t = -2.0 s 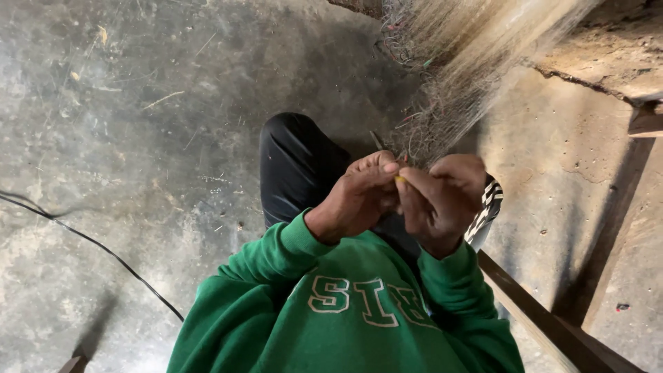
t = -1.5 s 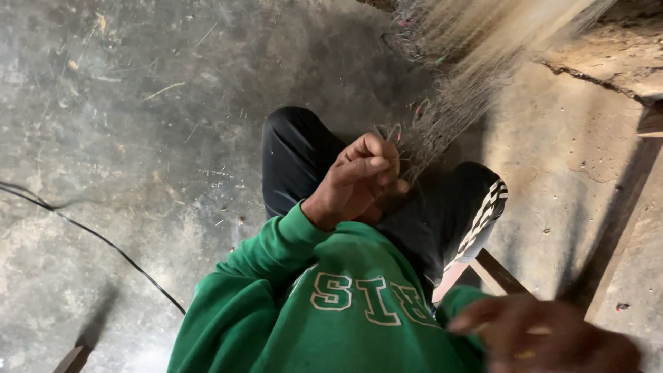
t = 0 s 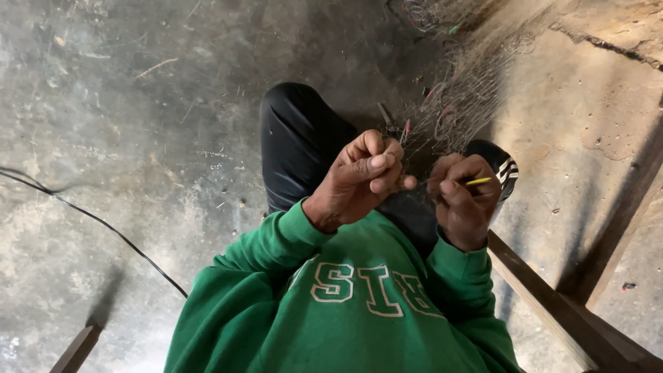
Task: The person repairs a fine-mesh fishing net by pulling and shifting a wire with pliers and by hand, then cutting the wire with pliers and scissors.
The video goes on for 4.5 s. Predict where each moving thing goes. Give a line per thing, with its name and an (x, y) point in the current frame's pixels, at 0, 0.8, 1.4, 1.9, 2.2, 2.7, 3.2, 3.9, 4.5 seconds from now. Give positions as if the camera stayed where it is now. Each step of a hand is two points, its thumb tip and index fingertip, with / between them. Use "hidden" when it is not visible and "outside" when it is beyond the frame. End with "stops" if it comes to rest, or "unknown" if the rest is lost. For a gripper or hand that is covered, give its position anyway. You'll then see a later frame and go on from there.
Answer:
yellow netting needle: (477, 182) (471, 170) (448, 171) (452, 168) (477, 185) (431, 186) (434, 177) (474, 254) (417, 196)
fine-mesh fishing net: (477, 67) (479, 63) (482, 57) (480, 62) (472, 62) (476, 65) (478, 58) (484, 51) (486, 59)
left hand: (386, 159)/(376, 155) (383, 160)/(373, 157) (386, 163)/(374, 155) (393, 172)/(389, 152) (375, 159)/(379, 148) (369, 164)/(376, 162) (359, 148)/(369, 149) (350, 138)/(367, 146) (349, 155)/(371, 167)
right hand: (443, 183)/(450, 186) (435, 160)/(436, 162) (416, 162)/(418, 166) (427, 154)/(428, 159) (437, 185)/(442, 167) (435, 191)/(437, 159) (435, 182)/(431, 165) (462, 249)/(459, 239) (429, 200)/(424, 165)

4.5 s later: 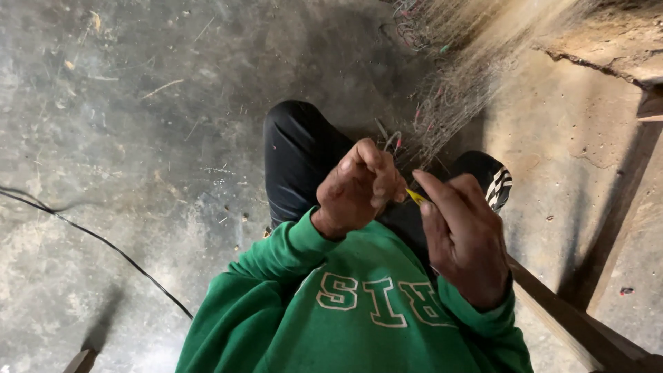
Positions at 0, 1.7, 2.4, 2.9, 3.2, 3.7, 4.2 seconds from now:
yellow netting needle: (417, 198) (544, 214) (437, 208) (424, 207) (460, 206) (618, 275) (524, 236)
fine-mesh fishing net: (473, 73) (447, 77) (461, 79) stops
left hand: (352, 161)/(373, 172) (350, 138)/(377, 148) (357, 147)/(376, 149) (346, 137)/(372, 134) (342, 141)/(365, 142) (355, 147)/(370, 160) (388, 168)/(372, 170)
right hand: (429, 201)/(422, 169) (554, 216)/(552, 195) (448, 194)/(442, 198) (431, 195)/(426, 199) (482, 205)/(471, 198) (607, 285)/(611, 297) (489, 246)/(476, 232)

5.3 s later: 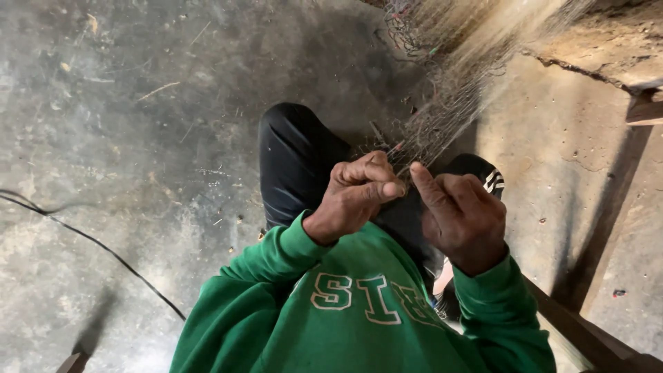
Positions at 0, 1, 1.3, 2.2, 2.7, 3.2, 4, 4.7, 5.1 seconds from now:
yellow netting needle: hidden (600, 268) (480, 177) (540, 212) (468, 276) (403, 282) (414, 196) (403, 181) (396, 180)
fine-mesh fishing net: (466, 77) (457, 82) (454, 89) (452, 86) (461, 83) (465, 78) (465, 79) (467, 78) (462, 72)
left hand: (396, 185)/(397, 189) (377, 160)/(371, 188) (363, 160)/(376, 178) (363, 168)/(358, 190) (355, 167)/(357, 182) (366, 177)/(352, 179) (377, 199)/(370, 201) (387, 215)/(382, 211) (383, 217)/(380, 214)
right hand: (439, 194)/(414, 165) (559, 264)/(568, 253) (481, 176)/(494, 170) (485, 200)/(494, 218) (452, 310)/(415, 262) (368, 310)/(361, 248) (416, 198)/(409, 185) (403, 178)/(412, 181) (397, 179)/(406, 178)

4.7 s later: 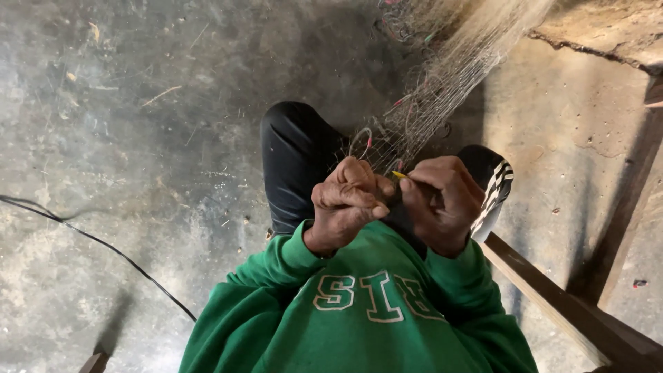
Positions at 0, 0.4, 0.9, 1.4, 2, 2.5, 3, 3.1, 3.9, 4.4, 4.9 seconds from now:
yellow netting needle: (401, 176) (394, 176) (384, 178) (381, 175) (378, 313) (400, 219) (412, 234) (395, 245) (445, 274) (490, 299) (487, 307)
fine-mesh fishing net: (463, 67) (457, 61) (457, 63) (462, 60) (468, 67) (462, 71) (464, 73) (465, 72) (464, 70) (455, 74) (451, 76)
left hand: (385, 211)/(380, 208) (381, 214)/(378, 212) (369, 197)/(362, 200) (372, 155)/(371, 161) (378, 161)/(369, 165) (365, 155)/(365, 157) (363, 165)/(369, 164) (363, 172)/(371, 171) (388, 190)/(385, 187) (374, 174)/(375, 178) (370, 171)/(375, 172)
right hand: (401, 174)/(410, 176) (394, 175)/(404, 173) (384, 179)/(391, 175) (385, 179)/(386, 172) (370, 283)/(374, 289) (387, 220)/(390, 203) (387, 219)/(385, 208) (372, 227)/(369, 213) (373, 255)/(363, 220) (540, 304)/(496, 303) (468, 292)/(449, 284)

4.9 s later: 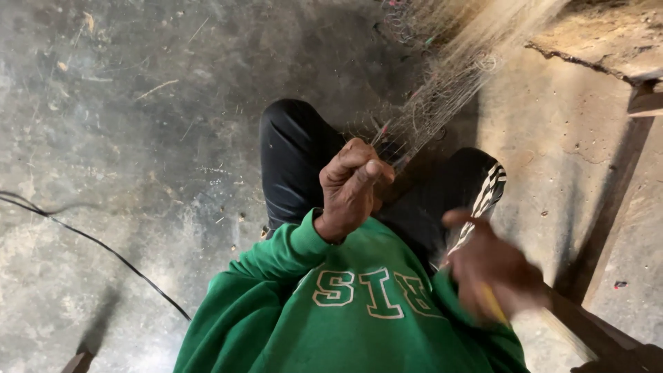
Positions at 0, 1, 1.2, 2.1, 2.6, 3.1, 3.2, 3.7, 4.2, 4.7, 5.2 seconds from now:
yellow netting needle: (491, 300) (411, 181) (396, 179) (373, 263) (635, 333) (457, 190) (459, 191) (468, 193) (444, 196) (432, 201) (431, 197)
fine-mesh fishing net: (461, 73) (465, 71) (466, 70) (468, 76) (475, 71) (497, 65) (492, 69) (493, 69) (472, 65) (479, 71) (493, 57)
left hand: (376, 165)/(380, 167) (384, 156)/(392, 162) (387, 155)/(397, 160) (386, 157)/(387, 159) (386, 160)/(386, 151) (387, 170)/(387, 160) (387, 169)/(385, 159) (382, 154)/(376, 144) (348, 156)/(350, 137) (326, 162)/(341, 143) (317, 183)/(333, 155)
right hand: (472, 286)/(453, 278) (412, 187)/(415, 172) (400, 171)/(404, 169) (378, 260)/(368, 267) (609, 331)/(629, 319) (462, 186)/(449, 189) (473, 187)/(461, 194) (476, 190)/(463, 197) (463, 188)/(449, 194) (453, 188)/(440, 194) (452, 186)/(438, 191)

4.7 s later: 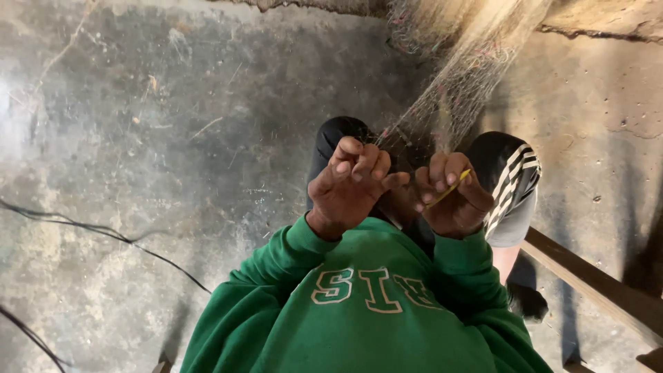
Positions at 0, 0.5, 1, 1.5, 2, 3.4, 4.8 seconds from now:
yellow netting needle: (448, 191) (447, 187) (451, 179) (441, 150) (437, 157) hidden (333, 277)
fine-mesh fishing net: (467, 70) (475, 57) (484, 48) (484, 46) (484, 44) (472, 57) (468, 58)
left hand: (346, 167)/(356, 148) (339, 184)/(349, 158) (343, 182)/(353, 157) (358, 192)/(363, 169) (355, 190)/(367, 166) (360, 158)/(376, 167) (386, 176)/(385, 176)
right hand: (466, 176)/(454, 183) (464, 175)/(452, 181) (458, 175)/(448, 176) (446, 146)/(450, 152) (444, 152)/(442, 160) (395, 244)/(386, 221) (344, 268)/(346, 269)

